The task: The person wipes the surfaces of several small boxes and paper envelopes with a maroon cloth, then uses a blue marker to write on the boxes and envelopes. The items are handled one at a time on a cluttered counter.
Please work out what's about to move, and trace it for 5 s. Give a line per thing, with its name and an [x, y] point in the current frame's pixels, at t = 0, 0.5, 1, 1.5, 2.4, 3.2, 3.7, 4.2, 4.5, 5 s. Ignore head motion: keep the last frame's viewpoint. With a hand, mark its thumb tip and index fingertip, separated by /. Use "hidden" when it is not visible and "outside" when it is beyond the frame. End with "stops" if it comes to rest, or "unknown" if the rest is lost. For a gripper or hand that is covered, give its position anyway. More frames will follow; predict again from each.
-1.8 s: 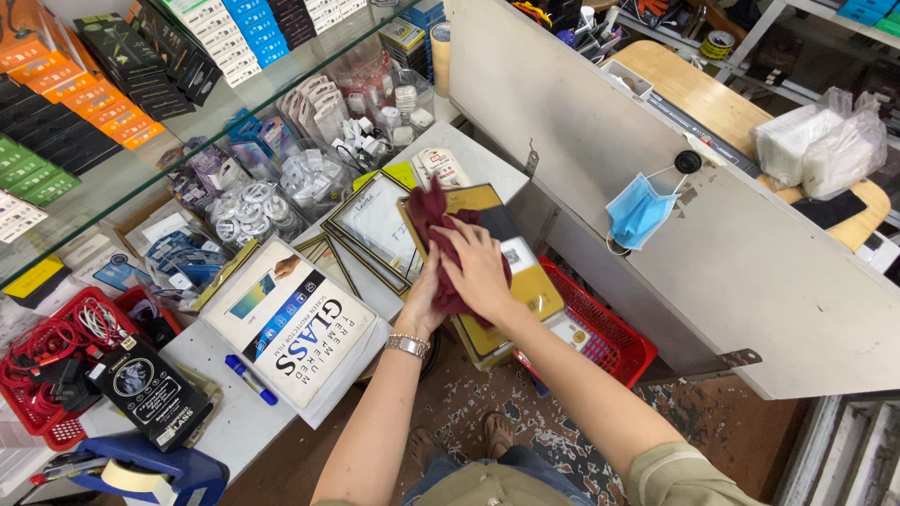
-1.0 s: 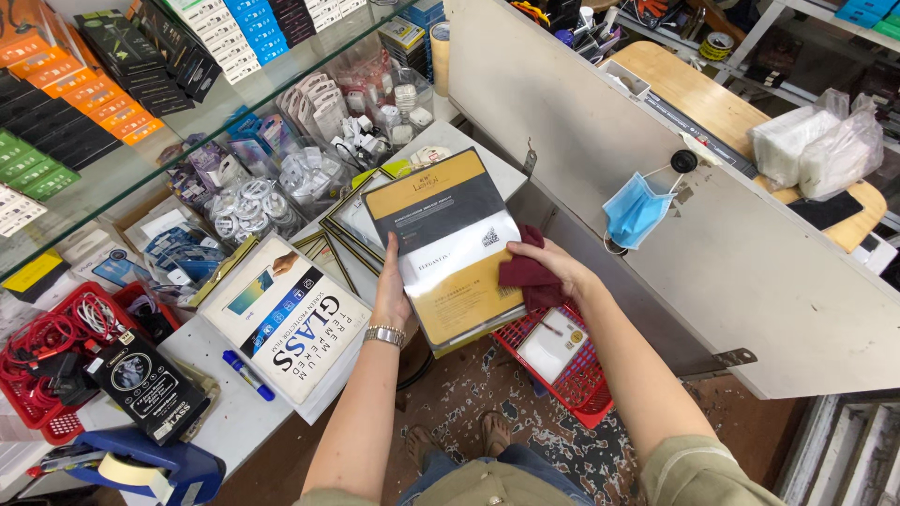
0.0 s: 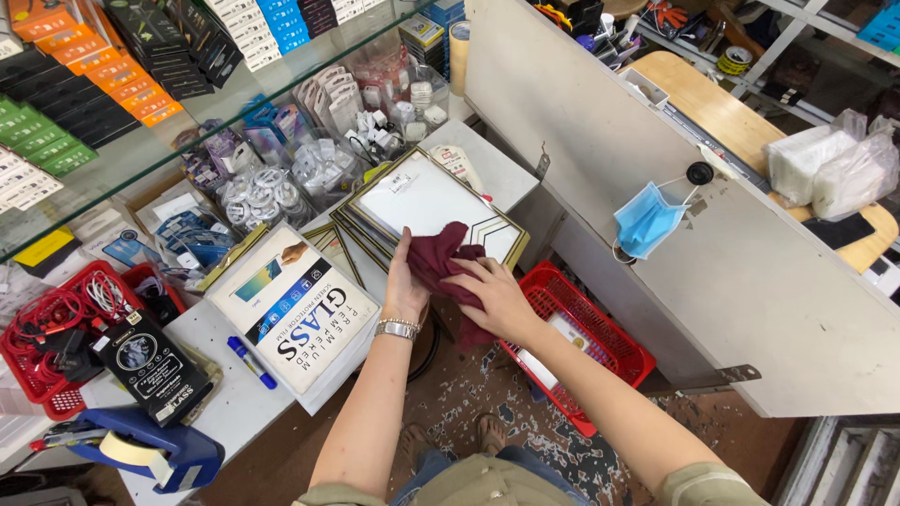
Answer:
maroon cloth: [447, 267] [445, 226] [512, 252] [488, 231] [355, 285] [379, 275] [316, 261] [474, 217] [525, 202] [488, 179]
gold-bordered white box: [433, 218] [498, 255] [412, 243] [399, 216] [399, 224] stops
white tempered glass box: [294, 306] [294, 306] [294, 306] [294, 306] [300, 308] [309, 307] [317, 255] [417, 225] [497, 247] [533, 270]
left hand: [408, 230]/[433, 231] [447, 260]/[459, 255] [382, 259]/[388, 262] [380, 230]/[374, 232] [265, 326]/[254, 334] [258, 317]/[264, 319] [286, 269]/[293, 255] [390, 235]/[401, 229] [470, 242]/[488, 239] [499, 254]/[510, 253]
right hand: [466, 310]/[451, 284] [443, 248]/[433, 218] [508, 219]/[507, 216] [488, 203]/[486, 204] [342, 256]/[347, 254] [381, 243]/[371, 259] [335, 290]/[325, 261] [448, 251]/[454, 222] [494, 234]/[503, 206] [502, 211]/[506, 185]

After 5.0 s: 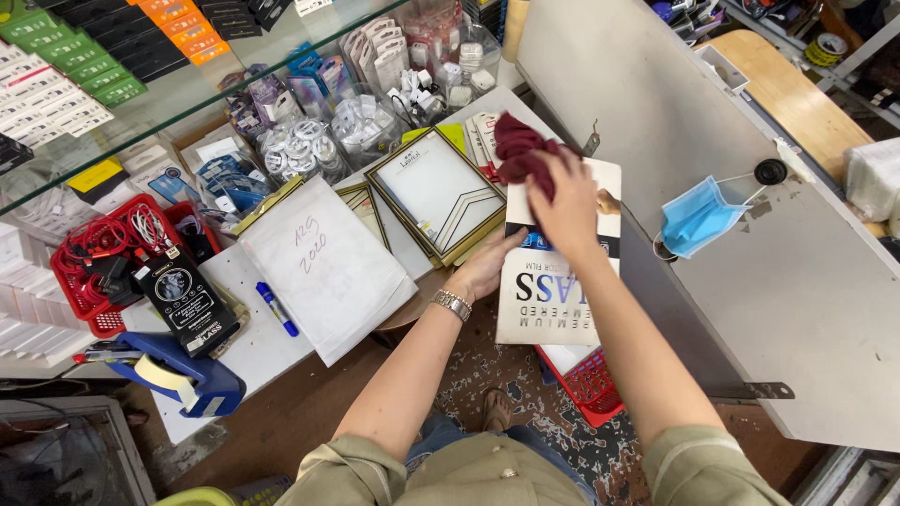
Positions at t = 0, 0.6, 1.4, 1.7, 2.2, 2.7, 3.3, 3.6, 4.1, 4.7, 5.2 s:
maroon cloth: [523, 152] [608, 206] [591, 180] [630, 207] [621, 277] [558, 210] [546, 238] [505, 211] [389, 240] [377, 259] [375, 258]
white tempered glass box: [558, 253] [523, 221] [583, 266] [555, 227] [516, 200] [504, 181] [431, 189] [418, 191] stops
left hand: [525, 233]/[537, 233] [461, 217]/[474, 209] [549, 216]/[566, 221] [512, 192]/[546, 193] [457, 177]/[488, 174] [492, 193]/[486, 187] [415, 204]/[414, 202] [399, 203]/[353, 195] [289, 277]/[269, 282] [291, 294]/[285, 296] [296, 290]/[280, 301]
right hand: [534, 187]/[541, 160] [626, 171]/[595, 173] [575, 205]/[587, 175] [614, 202]/[630, 179] [631, 237]/[633, 236] [541, 231]/[549, 197] [544, 214]/[550, 209] [500, 184]/[506, 182] [378, 207]/[384, 203] [355, 237]/[365, 229] [352, 236]/[363, 229]

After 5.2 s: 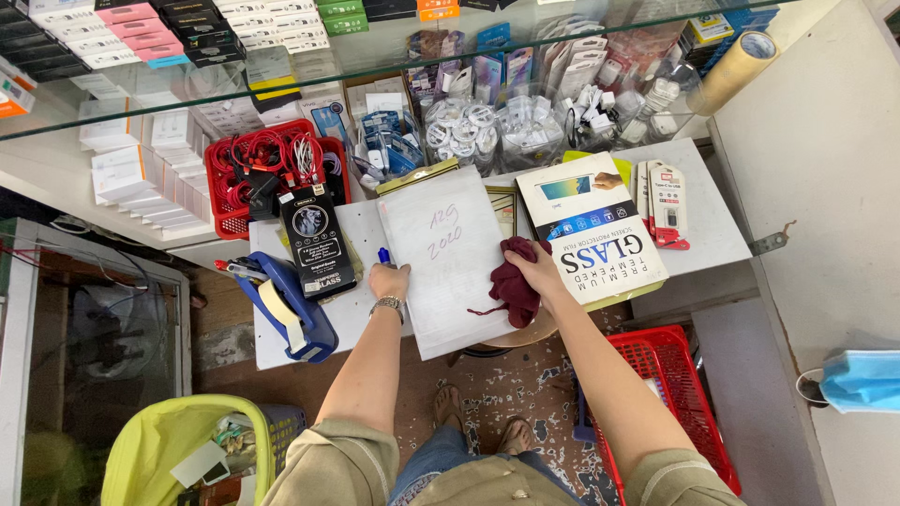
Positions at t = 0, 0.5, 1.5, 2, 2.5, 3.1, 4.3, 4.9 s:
maroon cloth: [516, 282] [515, 284] [493, 264] [587, 257] [763, 346] [738, 350] [751, 303] [805, 321]
white envelope marked 12.9 2020: [450, 260] [450, 255] [436, 234] [574, 249] [660, 270] [697, 346] [636, 369] [646, 364]
left hand: [409, 266]/[389, 270] [406, 244]/[394, 249] [414, 242]/[433, 237] [554, 253]/[575, 246] [651, 286]/[673, 286] [703, 305]/[720, 324] [663, 338]/[671, 285] [646, 328]/[650, 299]
right hand: [507, 253]/[513, 247] [507, 253]/[512, 247] [480, 275]/[488, 243] [581, 299]/[597, 267] [734, 371]/[768, 350] [698, 411]/[726, 372] [728, 300]/[761, 278] [788, 303]/[821, 287]

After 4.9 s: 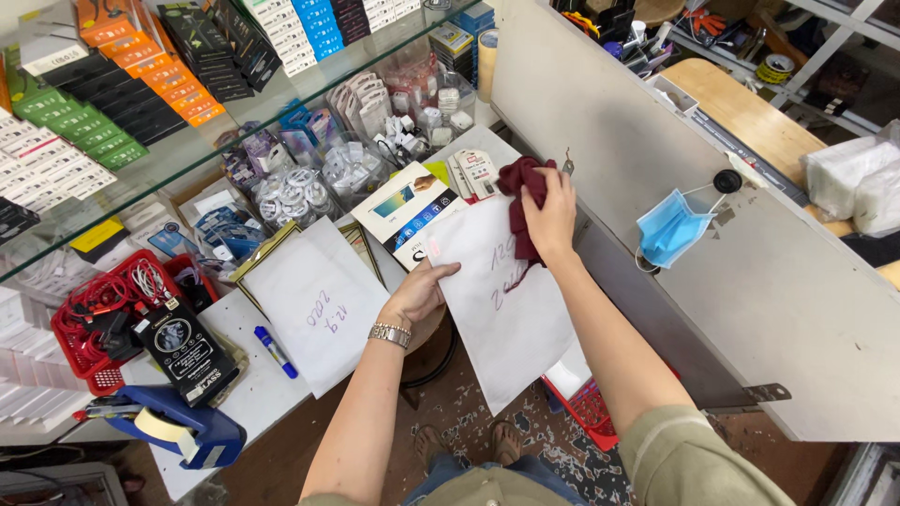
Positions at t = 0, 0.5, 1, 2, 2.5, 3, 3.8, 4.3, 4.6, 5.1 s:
maroon cloth: [525, 201] [495, 200] [524, 249] [550, 241] [544, 261] [539, 195] [457, 222] [417, 194] [415, 200] [396, 251]
white envelope marked 12.9 2020: [503, 298] [488, 311] [454, 293] [457, 268] [430, 284] [456, 261] [438, 271] [443, 303] [434, 300] [424, 275]
left hand: [454, 267]/[456, 246] [459, 271]/[462, 241] [389, 267]/[399, 253] [406, 253]/[406, 231] [330, 237]/[359, 240] [424, 253]/[428, 241] [417, 271]/[409, 237] [430, 292]/[426, 247] [424, 293]/[419, 247] [409, 277]/[411, 249]
right hand: [508, 195]/[517, 174] [501, 198]/[510, 176] [507, 233]/[516, 202] [558, 213]/[577, 205] [528, 246]/[520, 226] [514, 210]/[534, 177] [446, 261]/[446, 222] [442, 213]/[436, 177] [442, 225]/[437, 190] [433, 282]/[409, 255]

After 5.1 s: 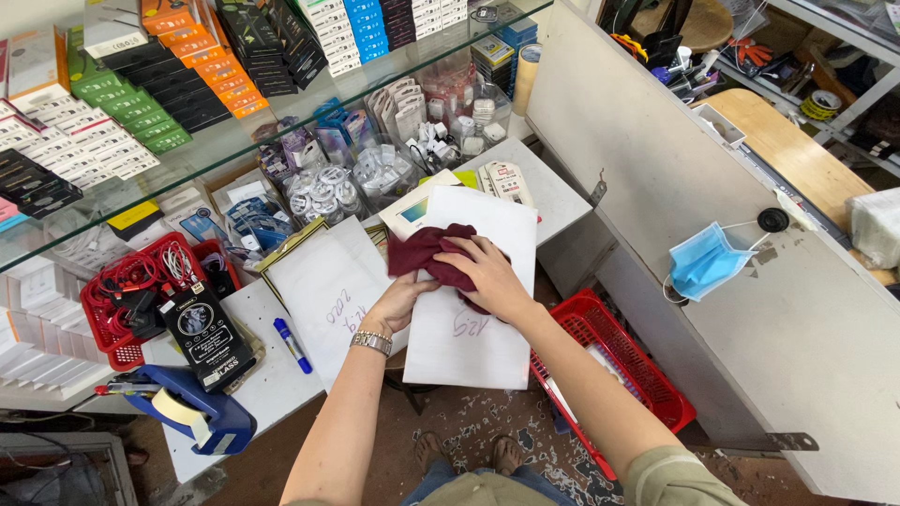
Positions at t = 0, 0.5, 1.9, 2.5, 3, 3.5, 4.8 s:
maroon cloth: [433, 256] [545, 240] [389, 282] [410, 233] [467, 220] [504, 205] [532, 212]
white envelope marked 12.9 2020: [472, 288] [437, 223] [423, 212] stops
white envelope marked 12.9 2020: [332, 295] [332, 295] [310, 284] [354, 241] [488, 252] [519, 289] [488, 268]
left hand: [442, 283]/[445, 255] [420, 239]/[412, 230] [310, 307]/[296, 314] [362, 257]/[373, 253] [443, 247]/[459, 247] [486, 273]/[491, 265] [446, 256]/[451, 252]
right hand: [466, 291]/[445, 262] [548, 227]/[556, 218] [382, 276]/[391, 258] [397, 260]/[399, 232] [472, 239]/[476, 206] [497, 228]/[498, 196] [510, 205]/[525, 176]

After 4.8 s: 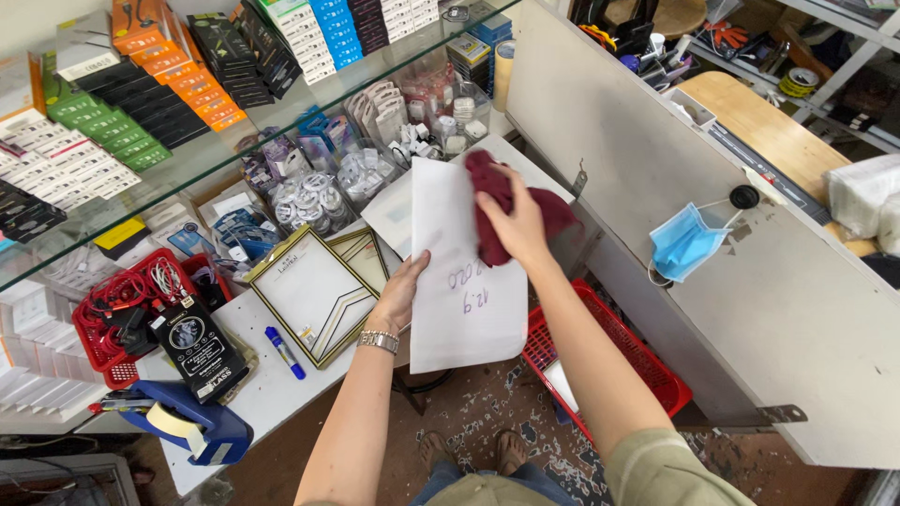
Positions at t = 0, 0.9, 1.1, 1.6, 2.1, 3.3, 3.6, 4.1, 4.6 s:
maroon cloth: [506, 207] [473, 273] [554, 300] [525, 244] [542, 232] [479, 231] [383, 251] [355, 290] [352, 240]
white envelope marked 12.9 2020: [464, 264] [412, 217] [422, 216] [500, 257] [467, 261] [416, 213] stops
gold-bordered white box: [314, 295] [314, 295] [314, 295] [314, 295] [314, 295] [305, 297] [325, 291] [321, 296] [361, 276]
left hand: [426, 255]/[432, 252] [382, 225]/[390, 214] [370, 223]/[388, 217] [472, 230]/[480, 211] [427, 251]/[445, 250] [367, 251]/[340, 249] [303, 303]/[280, 307] [290, 301]/[294, 307] [326, 273]/[339, 266]
right hand: [484, 201]/[497, 171] [481, 317]/[475, 291] [566, 270]/[560, 262] [498, 251]/[511, 215] [543, 202]/[550, 188] [487, 197]/[479, 197] [391, 209]/[383, 216] [352, 299]/[350, 265] [330, 247]/[327, 218]

